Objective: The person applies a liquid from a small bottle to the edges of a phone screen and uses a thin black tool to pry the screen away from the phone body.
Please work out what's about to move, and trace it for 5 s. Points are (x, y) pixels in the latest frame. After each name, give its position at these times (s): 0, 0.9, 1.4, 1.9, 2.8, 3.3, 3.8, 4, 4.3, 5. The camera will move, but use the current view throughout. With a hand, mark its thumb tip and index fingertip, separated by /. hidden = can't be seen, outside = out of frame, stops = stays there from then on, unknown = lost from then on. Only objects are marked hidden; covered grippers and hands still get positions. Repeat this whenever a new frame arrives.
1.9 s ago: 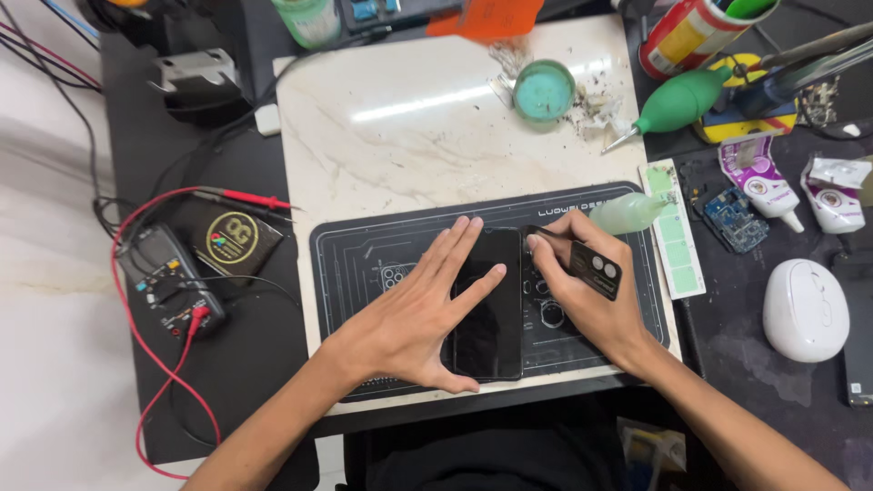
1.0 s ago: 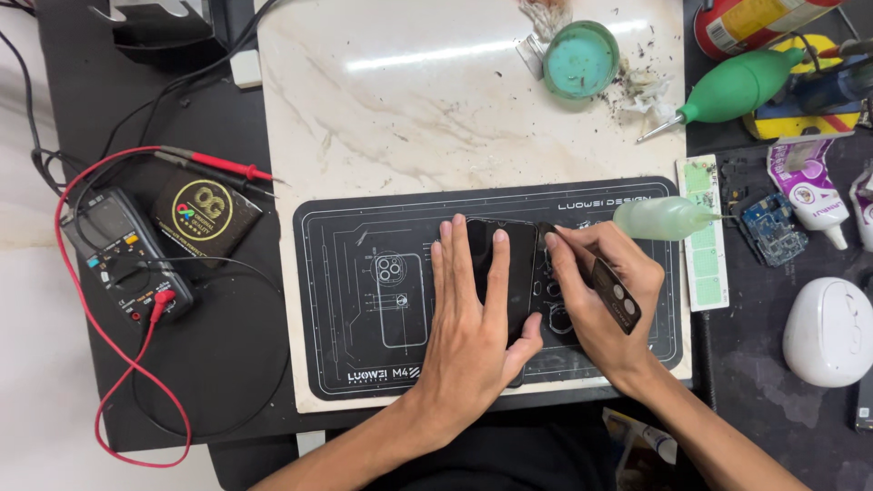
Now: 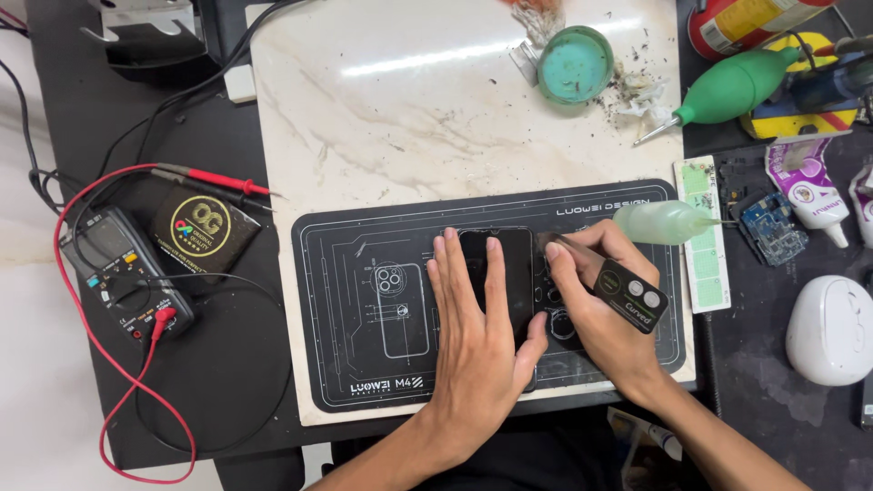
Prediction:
thin black pry tool: (611, 282) (583, 296) (592, 295) (596, 309) (543, 289) (536, 288) (534, 289) (536, 288) (536, 287) (544, 291)
small translucent green squeeze bottle: (660, 222) (660, 222) (660, 222) (660, 222) (641, 230) (622, 240) (620, 241) (631, 224) (671, 197) (667, 199)
left hand: (543, 320)/(489, 240) (545, 319)/(490, 242) (549, 328)/(491, 245) (559, 323)/(611, 291) (560, 320)/(543, 285) (557, 317)/(533, 283) (557, 317)/(535, 283) (557, 316)/(536, 284) (557, 316)/(536, 283) (565, 315)/(553, 280)
right hand: (552, 248)/(559, 253) (544, 250)/(551, 250) (533, 287)/(549, 257) (569, 337)/(582, 251) (625, 255)/(652, 207) (640, 274)/(612, 227) (640, 278)/(604, 230) (640, 254)/(649, 202) (650, 219)/(693, 175) (619, 289)/(641, 268)

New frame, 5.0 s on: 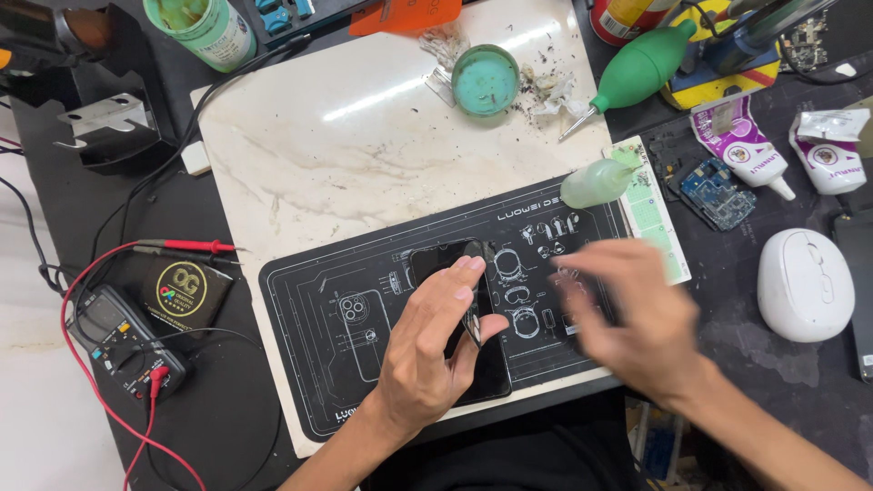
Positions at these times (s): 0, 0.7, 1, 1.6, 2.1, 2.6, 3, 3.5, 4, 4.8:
black smartphone: (461, 323) (462, 325) (461, 322) (485, 325) (490, 324) (490, 325) (493, 322) (490, 325) (485, 327) (483, 327)
thin black pry tool: (472, 300) (547, 266) (563, 255) (562, 250) (563, 250) (548, 265) (540, 283) (558, 252) (560, 255) (557, 241)
left hand: (506, 320)/(466, 291) (512, 324)/(411, 248) (504, 336)/(419, 237) (486, 426)/(466, 280) (500, 432)/(471, 284) (501, 440)/(467, 283) (500, 421)/(467, 280) (488, 427)/(469, 284) (480, 430)/(466, 285) (477, 430)/(467, 284)
right hand: (566, 286)/(575, 264) (491, 258)/(500, 241) (498, 252)/(505, 236) (493, 256)/(505, 248) (495, 252)/(504, 245) (489, 257)/(499, 249) (489, 253)/(494, 253) (498, 248)/(499, 239) (496, 251)/(501, 246) (497, 248)/(497, 237)

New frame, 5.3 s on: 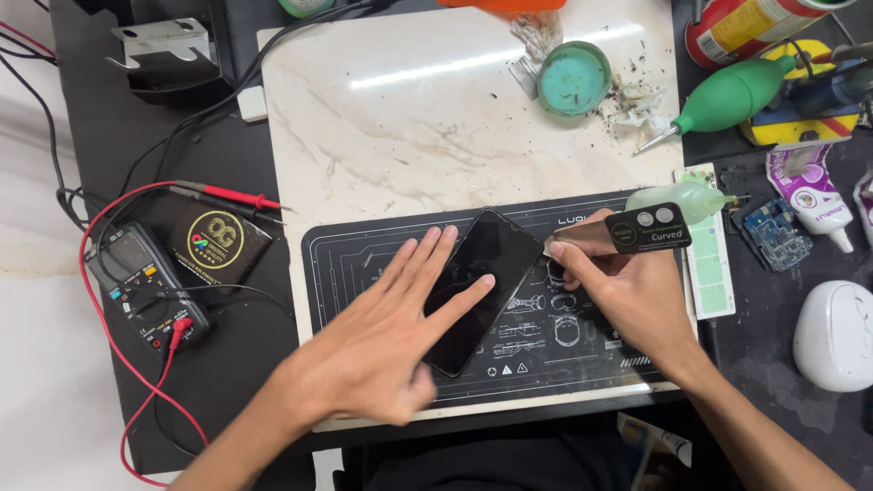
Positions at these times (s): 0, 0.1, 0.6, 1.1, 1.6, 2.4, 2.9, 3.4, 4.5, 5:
black smartphone: (477, 292) (479, 290) (465, 266) (453, 256) (450, 259) (447, 262) stops
thin black pry tool: (625, 232) (627, 232) (610, 218) (608, 229) (611, 268) (617, 283) (587, 296) (594, 278) (615, 263) (602, 280)
left hand: (420, 375)/(486, 273) (488, 371)/(485, 263) (495, 308)/(500, 238) (477, 309)/(500, 237) (483, 304)/(497, 236) (497, 292)/(499, 238) stops

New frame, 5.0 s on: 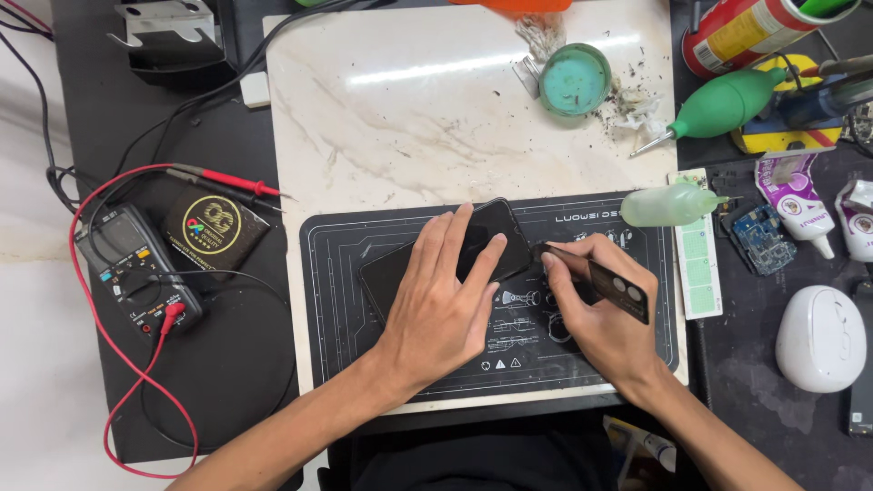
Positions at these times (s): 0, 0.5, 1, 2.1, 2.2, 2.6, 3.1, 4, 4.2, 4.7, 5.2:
thin black pry tool: (600, 278) (579, 288) (571, 262) (578, 253) (579, 253) (564, 259) (565, 255) (569, 235) (585, 247) (585, 251) (524, 248)
small translucent green squeeze bottle: (667, 205) (667, 205) (667, 205) (667, 205) (667, 205) (667, 205) (667, 205) (667, 205) (667, 205) (667, 205) (640, 207)
left hand: (493, 289)/(499, 236) (492, 288)/(497, 235) (493, 288)/(497, 234) (492, 289)/(495, 235) (492, 290)/(495, 236) (487, 289)/(494, 234) (487, 288)/(492, 235) (552, 312)/(541, 226) (589, 297)/(619, 246) (595, 274)/(641, 250) (526, 267)/(527, 254)
right hand: (549, 261)/(554, 254) (539, 251)/(546, 250) (531, 230)/(539, 228) (528, 223)/(533, 217) (529, 223)/(532, 216) (521, 221)/(530, 218) (522, 219)/(527, 214) (539, 247)/(542, 194) (560, 266)/(560, 200) (629, 286)/(622, 260) (630, 233)/(673, 191)

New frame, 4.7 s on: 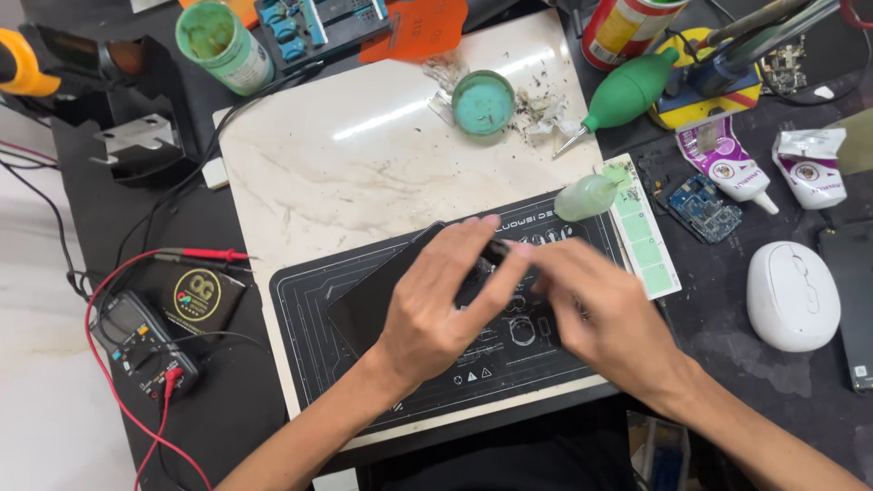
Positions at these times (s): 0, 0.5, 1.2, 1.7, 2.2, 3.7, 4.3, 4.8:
thin black pry tool: (488, 255) (435, 262) (429, 261) (429, 260) (427, 258) (426, 255) (424, 253) (436, 248)
small translucent green squeeze bottle: (589, 195) (562, 203) (517, 220) (518, 220) (532, 203) (554, 183) (548, 175) (548, 175)
left hand: (511, 275)/(530, 245) (451, 280)/(426, 267) (447, 280)/(424, 268) (445, 280)/(421, 268) (439, 278)/(412, 263) (436, 272)/(408, 259) (435, 273)/(407, 256) (448, 265)/(427, 231)
right hand: (555, 281)/(537, 257) (556, 230)/(583, 182) (544, 243)/(511, 205) (540, 246)/(511, 207) (538, 235)/(537, 180) (546, 211)/(568, 162) (537, 239)/(579, 207) (444, 260)/(439, 219)

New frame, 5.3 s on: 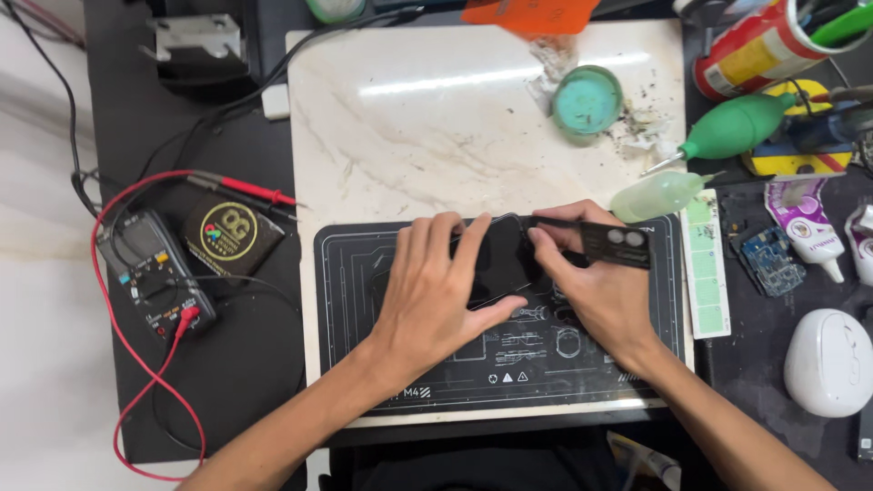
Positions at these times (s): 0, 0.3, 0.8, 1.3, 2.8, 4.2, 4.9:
black smartphone: (454, 270) (449, 269) (449, 270) (451, 273) (448, 271) (465, 293) (461, 279)
thin black pry tool: (597, 239) (591, 255) (579, 269) (599, 246) (577, 275) (616, 308) (626, 284)
left hand: (516, 306)/(479, 221) (508, 301)/(476, 218) (508, 301)/(479, 220) (508, 305)/(483, 224) (511, 303)/(485, 221) (504, 345)/(514, 258) (492, 343)/(524, 260)
right hand: (534, 236)/(539, 220) (530, 237)/(537, 232) (530, 235)/(535, 227) (539, 234)/(546, 231) (532, 237)/(537, 231) (559, 274)/(561, 266) (564, 277)/(564, 264)

